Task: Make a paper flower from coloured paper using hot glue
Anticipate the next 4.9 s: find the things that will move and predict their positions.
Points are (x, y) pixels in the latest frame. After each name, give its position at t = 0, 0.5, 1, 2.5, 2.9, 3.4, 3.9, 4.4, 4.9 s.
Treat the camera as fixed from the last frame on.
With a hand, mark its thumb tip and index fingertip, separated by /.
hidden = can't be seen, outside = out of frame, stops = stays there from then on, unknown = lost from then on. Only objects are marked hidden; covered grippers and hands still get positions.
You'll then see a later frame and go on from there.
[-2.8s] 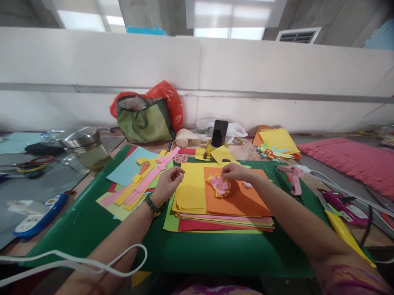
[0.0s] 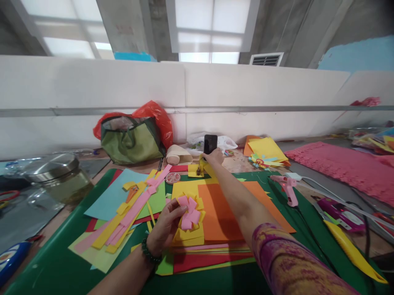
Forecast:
pink and yellow paper flower: (189, 212) (195, 218) (194, 221) (196, 226) (196, 225) (196, 219) (198, 218) (196, 212) (197, 211)
left hand: (191, 207)/(190, 202) (197, 212)/(195, 208) (197, 216)/(197, 211) (199, 221)/(200, 218) (199, 222)/(197, 218) (197, 212)/(196, 210) (202, 218)/(202, 215) (200, 213)/(197, 213) (202, 214)/(199, 212)
right hand: (203, 154)/(215, 149) (203, 152)/(215, 149) (203, 152)/(214, 149) (210, 149)/(212, 149) (215, 147)/(216, 146) (211, 176)/(207, 178) (202, 217)/(195, 195) (199, 218)/(196, 195) (202, 211)/(197, 193)

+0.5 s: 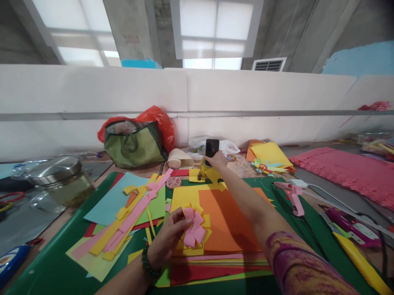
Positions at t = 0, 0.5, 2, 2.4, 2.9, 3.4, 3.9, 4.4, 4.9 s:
pink and yellow paper flower: (194, 227) (193, 230) (196, 235) (195, 234) (195, 227) (197, 226) (196, 219) (197, 218) (194, 214)
left hand: (196, 220)/(194, 216) (197, 224)/(197, 218) (198, 230)/(199, 226) (198, 231)/(197, 226) (196, 220)/(196, 218) (201, 226)/(202, 223) (199, 221)/(197, 221) (202, 222)/(199, 220) (197, 217)/(194, 215)
right hand: (205, 156)/(217, 153) (205, 156)/(215, 153) (212, 153)/(214, 154) (217, 151)/(218, 150) (212, 182)/(208, 184) (202, 226)/(195, 201) (199, 226)/(196, 201) (202, 219)/(198, 199) (218, 187)/(216, 181)

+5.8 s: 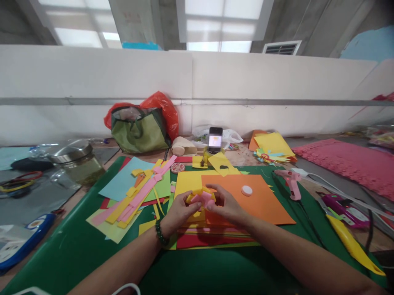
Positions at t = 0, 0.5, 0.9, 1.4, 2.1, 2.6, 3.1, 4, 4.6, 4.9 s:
left hand: (205, 204)/(202, 202) (202, 200)/(202, 198) (203, 201)/(201, 201) (202, 200)/(198, 191) (173, 179)/(172, 177) (174, 217)/(164, 216) (171, 234)/(166, 216) (193, 251)/(197, 245) (182, 241)/(182, 232) (175, 232)/(177, 225)
right hand: (206, 205)/(204, 187) (218, 186)/(217, 179) (216, 187)/(214, 185) (212, 197)/(212, 185) (258, 211)/(257, 209) (272, 240)/(272, 237) (252, 239)/(249, 238) (252, 236)/(249, 235) (266, 246)/(262, 243) (259, 246)/(254, 242)

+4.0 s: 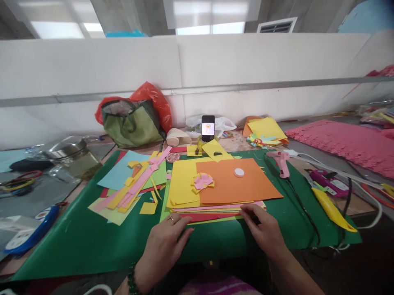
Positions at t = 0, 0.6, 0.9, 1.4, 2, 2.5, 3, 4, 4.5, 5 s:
pile of coloured sheets and paper strips: (133, 179) (133, 179) (133, 179) (133, 179) (133, 179) (133, 179) (135, 174) (132, 171) stops
left hand: (187, 226)/(192, 222) (178, 220)/(178, 213) (172, 212)/(174, 208) (168, 208)/(171, 198) (191, 184)/(191, 186) (173, 188)/(172, 183) (152, 189)/(148, 177) (122, 181)/(127, 182) (125, 179)/(129, 181) (126, 177)/(127, 181)
right hand: (242, 210)/(239, 210) (253, 217)/(251, 215) (248, 218)/(244, 216) (250, 223)/(244, 220) (238, 152)/(242, 159) (239, 159)/(240, 160) (235, 171)/(235, 168) (176, 228)/(168, 225) (168, 224)/(166, 222) (171, 204)/(167, 200)

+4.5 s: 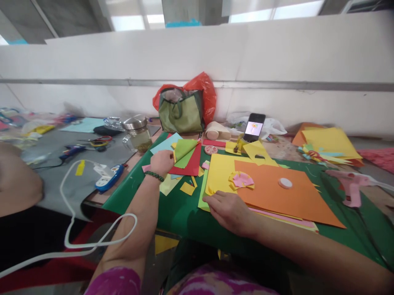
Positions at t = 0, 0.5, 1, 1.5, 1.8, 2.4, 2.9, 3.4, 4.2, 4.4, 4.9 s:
pile of coloured sheets and paper strips: (177, 152) (176, 151) (180, 155) (178, 161) (178, 161) (179, 157) (178, 155) (177, 157) (171, 149) (171, 143) (172, 143)
left hand: (172, 156)/(173, 159) (173, 155)/(172, 159) (176, 171)/(174, 174) (169, 157)/(160, 152) (173, 154)/(159, 144) (182, 162)/(174, 150) (172, 158)/(172, 154) (174, 173)/(176, 171) (167, 161)/(169, 161) (159, 150)/(159, 153) (159, 156)/(161, 156)
right hand: (208, 206)/(205, 204) (211, 190)/(206, 185) (204, 204)/(203, 199) (206, 202)/(202, 197) (206, 205)/(204, 202) (206, 207)/(205, 204) (206, 208)/(205, 206) (207, 209)/(205, 207) (207, 209)/(205, 207) (206, 209)/(204, 207) (212, 200)/(204, 195)

